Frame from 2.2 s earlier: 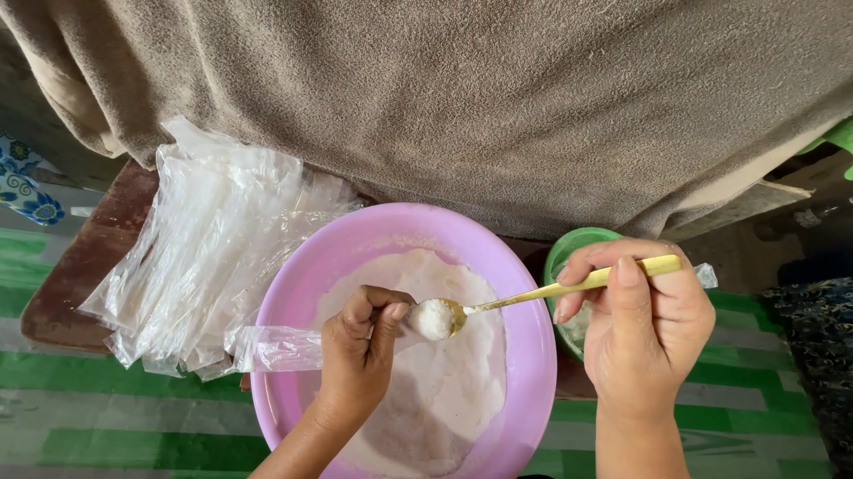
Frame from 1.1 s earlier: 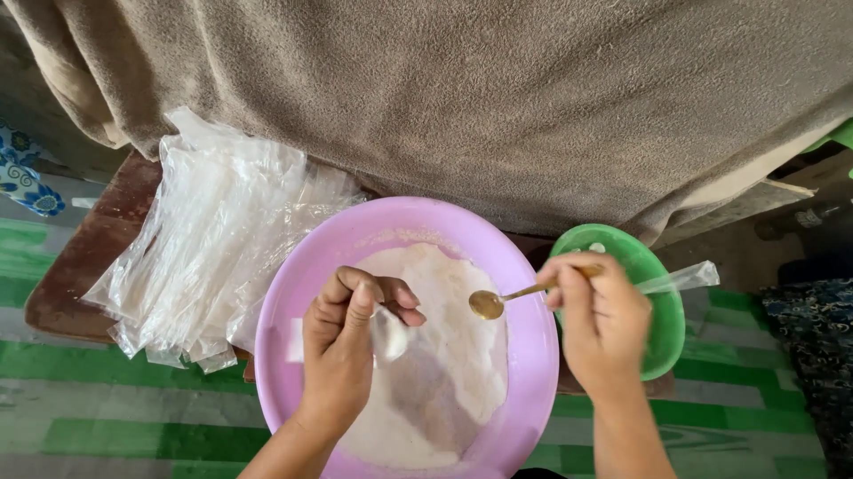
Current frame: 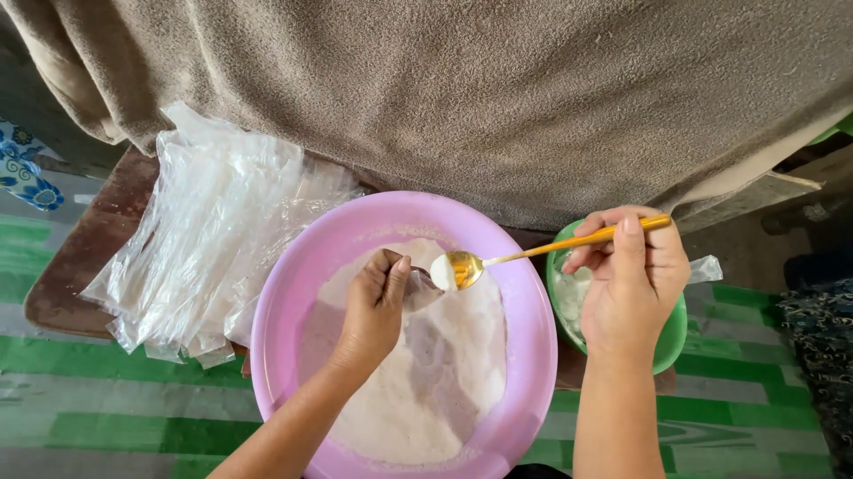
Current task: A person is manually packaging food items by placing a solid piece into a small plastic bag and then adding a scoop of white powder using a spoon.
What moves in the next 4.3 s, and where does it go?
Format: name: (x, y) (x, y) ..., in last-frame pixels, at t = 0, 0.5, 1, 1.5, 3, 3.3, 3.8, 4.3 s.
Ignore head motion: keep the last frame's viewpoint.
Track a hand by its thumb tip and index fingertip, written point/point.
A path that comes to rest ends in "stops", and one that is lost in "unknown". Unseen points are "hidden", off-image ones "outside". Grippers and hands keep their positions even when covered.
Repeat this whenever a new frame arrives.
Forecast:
long gold spoon: (549, 247) (524, 307) (480, 303) (435, 298) stops
small clear plastic bag: (418, 289) (409, 297) (420, 295) (457, 295) (432, 345) (430, 336) (436, 359) (563, 302)
left hand: (409, 258)/(417, 280) (389, 263)/(411, 274) (409, 269)/(426, 291) (461, 326)/(464, 309) (425, 350)/(426, 347) (412, 332)/(423, 331) (438, 369)/(438, 369) (398, 346)/(396, 316)
right hand: (634, 218)/(608, 219) (558, 271)/(547, 270) (428, 299)/(433, 300) (476, 268)/(484, 270) (442, 339)/(455, 363) (423, 348)/(433, 335) (447, 363)/(441, 372) (574, 312)/(572, 301)

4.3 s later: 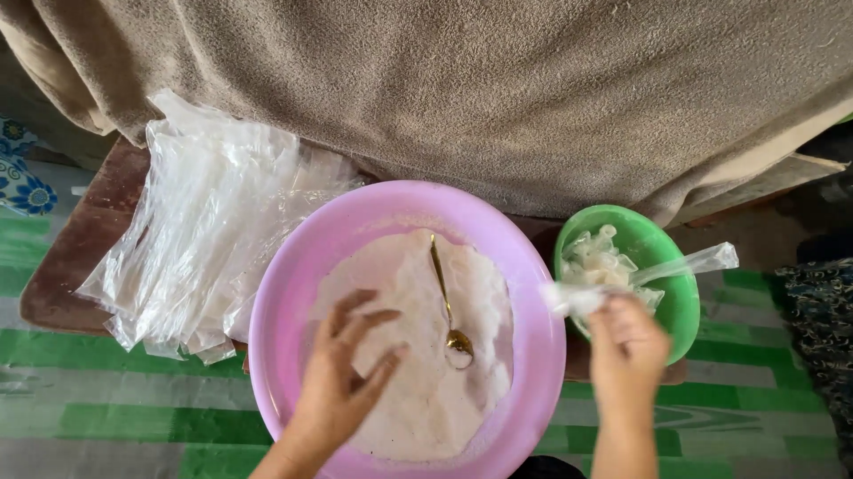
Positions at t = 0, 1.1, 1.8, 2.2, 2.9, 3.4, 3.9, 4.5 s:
long gold spoon: (446, 299) (455, 303) (482, 391) (444, 416) (473, 346) (496, 363) (459, 369) (450, 361)
left hand: (404, 350)/(401, 317) (300, 312)/(306, 300) (291, 324)/(309, 330) (291, 321)/(308, 326) (358, 421)/(366, 419) (338, 433)/(344, 459) (312, 444)/(336, 457) (300, 416)/(324, 362)
right hand: (587, 310)/(585, 298) (455, 279)/(456, 286) (503, 364)/(493, 368) (470, 393)/(450, 396) (512, 349)/(493, 345) (536, 363)/(515, 355) (495, 373)/(472, 370) (495, 379)/(477, 377)

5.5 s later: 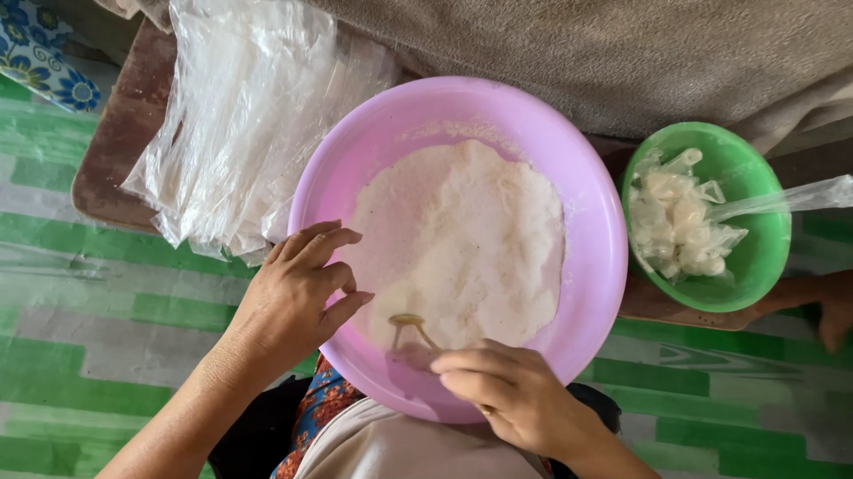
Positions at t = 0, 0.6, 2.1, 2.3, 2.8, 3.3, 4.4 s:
long gold spoon: (437, 349) (540, 177) (555, 229) (564, 231) (621, 241) (614, 236) (662, 206)
small clear plastic bag: hidden hidden (353, 67) (399, 151) (432, 206) hidden (483, 257)
left hand: (368, 296)/(344, 296) (368, 244)/(350, 205) (333, 82)/(335, 78) (406, 179)/(387, 166) (424, 244)/(427, 209) unknown
right hand: (470, 376)/(448, 380) (577, 157)/(553, 169) (609, 212)/(584, 219) (620, 212)/(592, 219) (710, 229)/(682, 230) (703, 225)/(674, 227) (798, 175)/(751, 180)

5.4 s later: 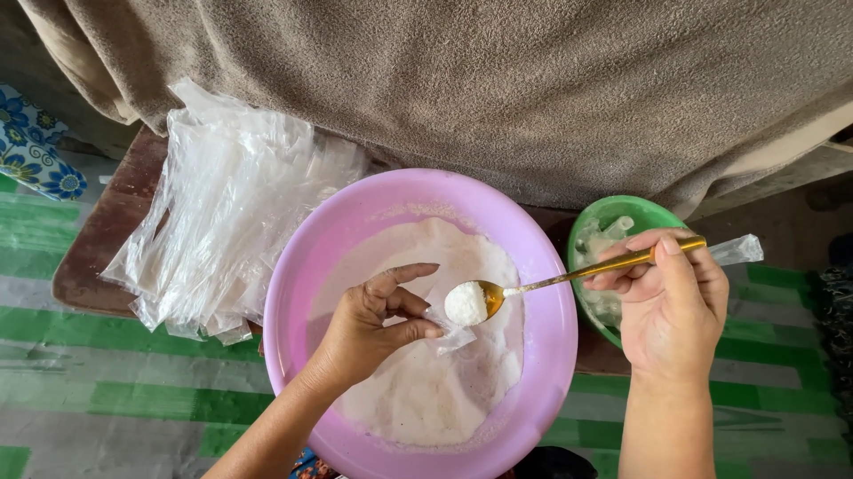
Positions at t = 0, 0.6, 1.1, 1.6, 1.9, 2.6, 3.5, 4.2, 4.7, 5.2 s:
long gold spoon: (580, 274) (562, 286) (526, 346) (554, 357) (602, 296) (514, 307) stops
small clear plastic bag: (450, 335) (443, 312) (438, 312) (445, 307) (416, 286) (464, 300) (430, 274) (470, 246) (437, 293) (440, 298)
left hand: (439, 334)/(435, 272) (438, 324)/(426, 258) (428, 306)/(420, 254) (430, 299)/(422, 252) (405, 287)/(390, 241) (446, 302)/(441, 261) (414, 267)/(417, 248) (453, 266)/(443, 285) (417, 263)/(434, 256) (414, 288)/(439, 283)
right hand: (666, 243)/(631, 252) (650, 267)/(603, 268) (600, 402)/(553, 365) (645, 438)/(599, 392) (688, 303)/(654, 297) (493, 305)/(490, 292) (459, 250)/(450, 239) (498, 216)/(487, 226) (454, 332)/(446, 344) (443, 323)/(433, 328)

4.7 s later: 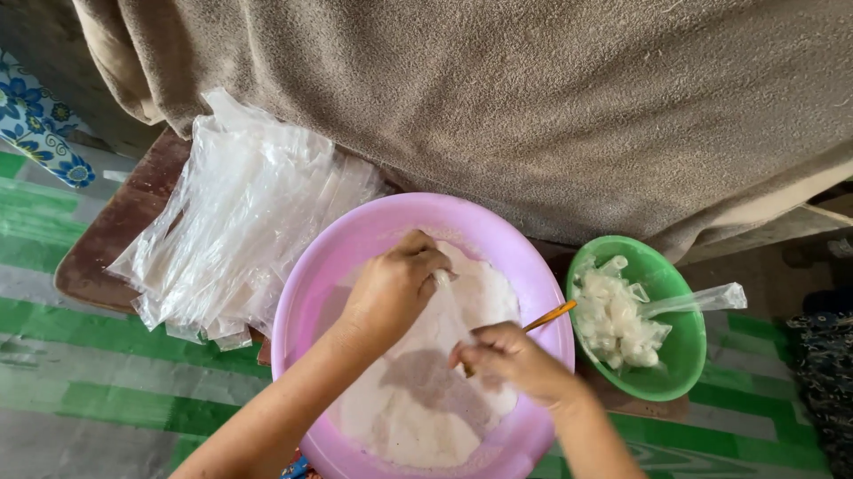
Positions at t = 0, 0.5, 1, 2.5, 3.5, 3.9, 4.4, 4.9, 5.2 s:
long gold spoon: (525, 329) (525, 329) (525, 329) (525, 329) (525, 329) (525, 329) (517, 325) (507, 323) (502, 326)
small clear plastic bag: (446, 313) (449, 317) (473, 296) (461, 304) (469, 323) (639, 260) hidden hidden hidden
left hand: (430, 282)/(446, 276) (427, 306)/(454, 302) (457, 331)/(459, 285) (442, 311)/(453, 301) (467, 340)/(464, 361) (402, 312)/(398, 289) (314, 196)/(314, 188) (345, 188)/(340, 192) (334, 190)/(328, 190)
right hand: (461, 352)/(451, 363) (449, 343)/(438, 347) (504, 295)/(548, 316) (456, 331)/(456, 319) (468, 332)/(460, 339) (648, 273)/(649, 267) (564, 289)/(564, 274) (530, 308)/(513, 310) (527, 308)/(516, 313)

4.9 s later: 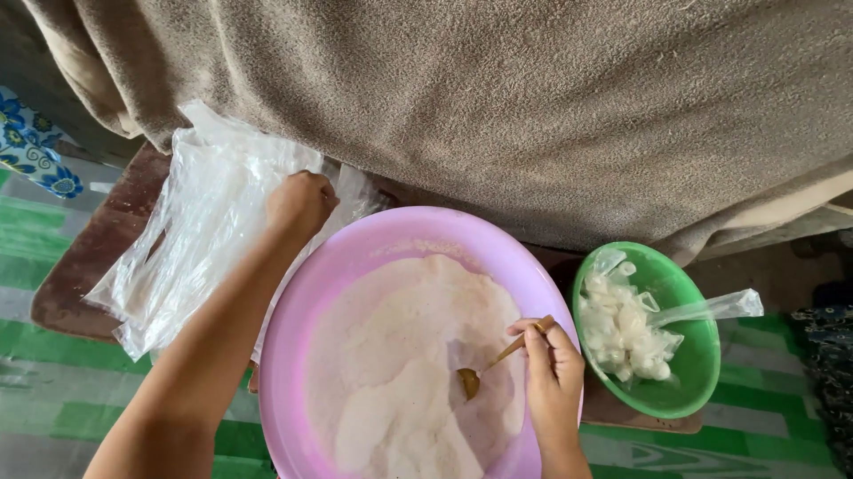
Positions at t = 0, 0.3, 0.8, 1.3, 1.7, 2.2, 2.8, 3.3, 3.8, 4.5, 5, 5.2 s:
long gold spoon: (507, 353) (501, 356) (593, 353) (685, 362) (698, 362) (682, 378) outside (601, 386) (532, 338) (662, 355) (680, 352) (683, 361)
small clear plastic bag: (340, 193) (324, 188) (379, 311) (408, 340) (453, 367) (454, 374) (447, 357) (424, 327) (435, 347) (445, 347) (456, 354) (460, 358)
left hand: (334, 198)/(329, 203) (319, 207)/(313, 208) (404, 348)/(391, 324) (420, 360)/(421, 326) (429, 370)/(433, 328) (431, 372)/(437, 332) (436, 376)/(437, 319) (407, 344)/(404, 316) (411, 350)/(409, 311) (427, 354)/(431, 314) (433, 359)/(438, 318) (435, 358)/(440, 317)
right hand: (531, 328)/(513, 330) (528, 327)/(517, 332) (649, 319)/(643, 313) (750, 305)/(737, 293) (746, 296)/(730, 287) (718, 293)/(701, 284) (626, 436)/(583, 411) (634, 337)/(607, 331) (567, 300)/(558, 298) (736, 277)/(717, 269) (752, 280)/(731, 271) (750, 277)/(730, 270)

